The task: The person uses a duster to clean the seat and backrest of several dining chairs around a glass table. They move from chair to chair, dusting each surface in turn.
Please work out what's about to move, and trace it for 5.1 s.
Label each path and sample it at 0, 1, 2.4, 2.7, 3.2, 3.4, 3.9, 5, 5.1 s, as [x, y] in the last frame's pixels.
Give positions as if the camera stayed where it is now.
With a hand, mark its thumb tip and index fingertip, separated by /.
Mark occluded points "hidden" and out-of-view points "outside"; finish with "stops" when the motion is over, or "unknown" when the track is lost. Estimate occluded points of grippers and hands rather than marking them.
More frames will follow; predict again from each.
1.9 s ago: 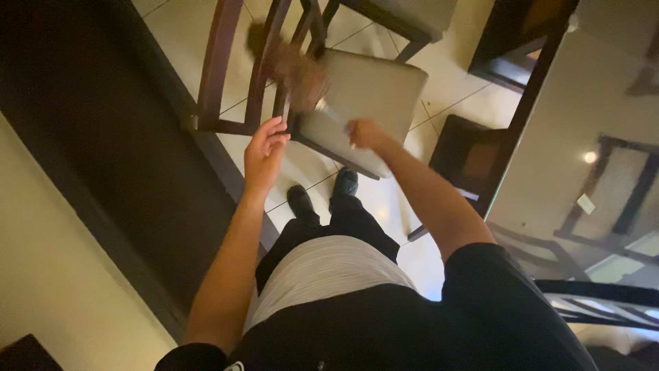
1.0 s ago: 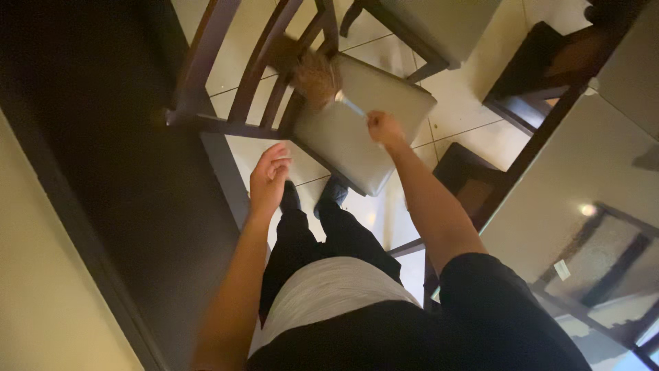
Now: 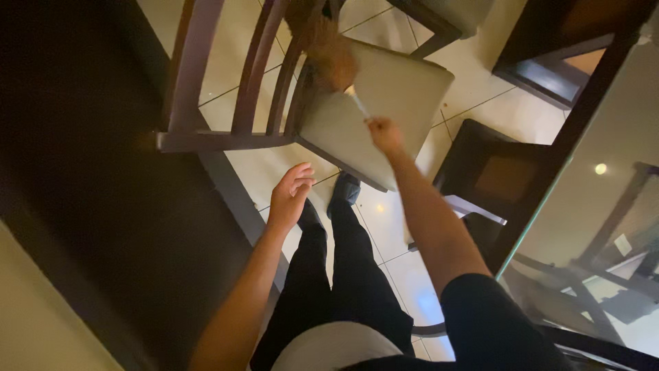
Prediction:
brown feather duster with blue handle: [333, 62] [327, 59] [372, 109] [345, 124] [338, 132] [389, 116] [401, 116] [427, 84] [445, 102]
left hand: [309, 184]/[309, 165] [300, 176]/[298, 161] [312, 167]/[311, 151] [323, 164]/[323, 149] [332, 168]/[333, 153] [326, 169]/[328, 152] [330, 164]/[331, 149] [333, 156]/[333, 141] [333, 156]/[332, 141]
right hand: [371, 123]/[369, 123] [372, 115]/[374, 120] [391, 170]/[389, 168] [382, 180]/[380, 175] [382, 174]/[380, 171] [393, 179]/[389, 177] [418, 174]/[416, 172] [442, 144]/[441, 145] [441, 165]/[439, 165]

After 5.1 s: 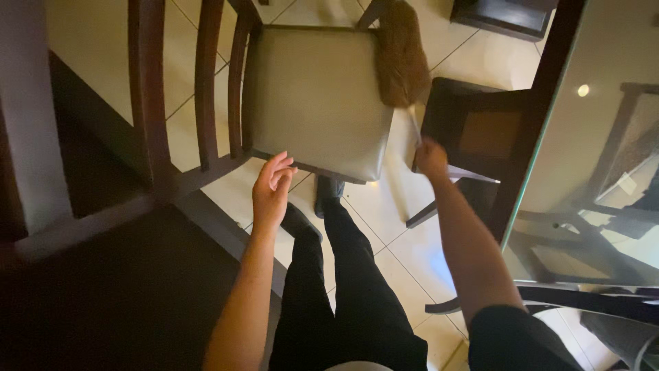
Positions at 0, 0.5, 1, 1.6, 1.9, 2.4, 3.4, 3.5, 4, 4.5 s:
brown feather duster with blue handle: [404, 72] [324, 94] [276, 68] [284, 158] [374, 196] [308, 165] [384, 158] [381, 163] [377, 122] [324, 147]
left hand: [289, 171]/[285, 154] [284, 187]/[282, 169] [271, 207]/[268, 189] [260, 214]/[256, 195] [276, 212]/[274, 193] [312, 225]/[309, 206] [334, 239]/[332, 219] [337, 236]/[335, 217] [333, 227]/[332, 208] [302, 224]/[299, 205]
right hand: [415, 142]/[414, 141] [357, 158]/[358, 155] [330, 102]/[310, 90] [350, 185]/[340, 178] [431, 212]/[416, 204] [383, 184]/[366, 171] [384, 202]/[379, 194] [381, 198]/[375, 193] [381, 190]/[378, 178] [385, 190]/[379, 179]

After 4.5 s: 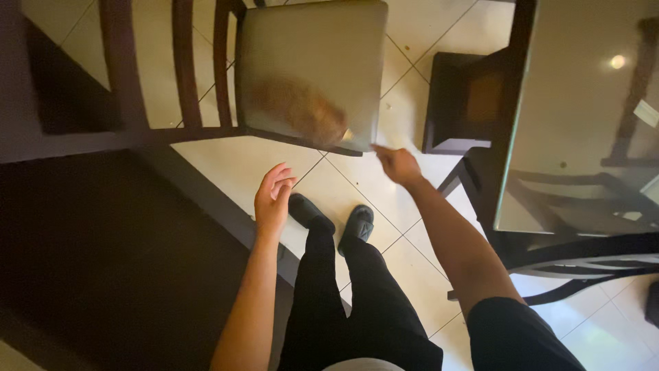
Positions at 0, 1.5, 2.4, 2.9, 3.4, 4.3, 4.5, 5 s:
brown feather duster with blue handle: [314, 116] [284, 30] outside outside [43, 156] [186, 152] [77, 146] outside
left hand: [289, 183]/[285, 165] [251, 153]/[245, 138] [232, 173]/[216, 152] [197, 199]/[175, 176] [175, 282]/[153, 262] [228, 274]/[212, 252] [226, 243]/[208, 221] [201, 190]/[177, 164]
right hand: [380, 155]/[374, 145] [335, 77]/[333, 73] [299, 46]/[292, 37] outside [233, 154]/[203, 137] [281, 144]/[271, 137] [250, 122]/[235, 109] outside

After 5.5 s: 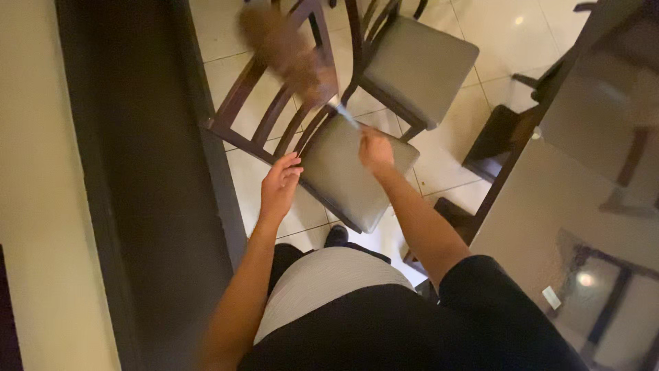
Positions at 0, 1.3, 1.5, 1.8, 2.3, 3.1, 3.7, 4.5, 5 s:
brown feather duster with blue handle: [304, 72] [325, 81] [259, 128] [323, 80] [316, 66] [303, 87] [275, 135] [264, 134] [344, 80]
left hand: [297, 174]/[294, 157] [285, 141]/[291, 124] [282, 143]/[287, 125] [277, 152]/[281, 134] [276, 172]/[275, 154] [290, 182]/[287, 164] [300, 178]/[298, 163] [299, 186]/[297, 169] [292, 190]/[290, 172]
right hand: [364, 139]/[360, 131] [361, 140]/[364, 139] [347, 153]/[347, 150] [358, 141]/[362, 143] [372, 107]/[370, 102] [370, 110]/[368, 107] [349, 159]/[347, 155] [341, 156]/[338, 149] [378, 128]/[377, 124]

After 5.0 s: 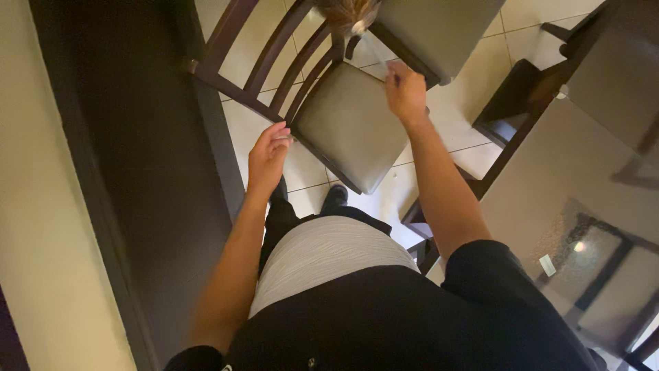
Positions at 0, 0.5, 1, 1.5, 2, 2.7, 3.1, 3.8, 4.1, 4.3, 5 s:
brown feather duster with blue handle: [349, 16] [341, 25] [353, 61] [320, 64] [340, 45] [338, 56] [340, 53] [352, 104] [307, 109] [338, 69] [306, 119]
left hand: [286, 144]/[285, 125] [285, 148]/[284, 127] [294, 145]/[294, 126] [301, 148]/[300, 129] [290, 149]/[289, 128] [285, 116]/[291, 100] [283, 109]/[292, 94] [272, 111]/[280, 97] [271, 118]/[279, 105] [273, 121]/[279, 108] [283, 128]/[290, 116]
right hand: [385, 78]/[384, 73] [384, 95]/[381, 84] [396, 121]/[395, 118] [373, 115]/[373, 116] [382, 103]/[379, 100] [379, 117]/[378, 113] [374, 119]/[374, 118] [368, 170]/[367, 170] [355, 145]/[357, 144] [355, 133]/[357, 135] [354, 166]/[353, 165]

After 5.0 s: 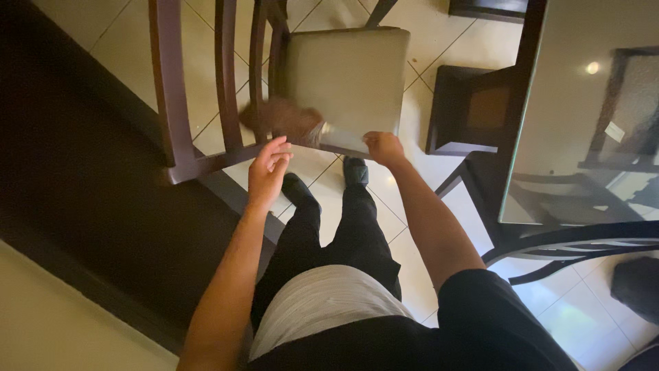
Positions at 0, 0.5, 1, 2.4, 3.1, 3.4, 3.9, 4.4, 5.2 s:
brown feather duster with blue handle: [292, 122] [303, 113] [329, 101] [386, 79] [345, 106] [326, 88] outside outside outside
dark wooden dining chair with gray cushion: [299, 88] [299, 88] [299, 88] [299, 88] [299, 88] [299, 88] [297, 95] [297, 92] [320, 82]
left hand: [287, 157]/[284, 140] [294, 159]/[292, 142] [299, 157]/[299, 140] [301, 151]/[304, 133] [304, 139]/[305, 118] [288, 140]/[284, 116] [186, 140]/[159, 123] [198, 124]/[173, 116] [296, 140]/[264, 73]
right hand: [368, 141]/[365, 138] [367, 112]/[365, 111] [385, 139]/[384, 137] [384, 148]/[385, 150] [379, 163]/[379, 164] [369, 137]/[369, 135] [340, 34]/[335, 22] [341, 53]/[339, 51] [360, 88]/[351, 77]

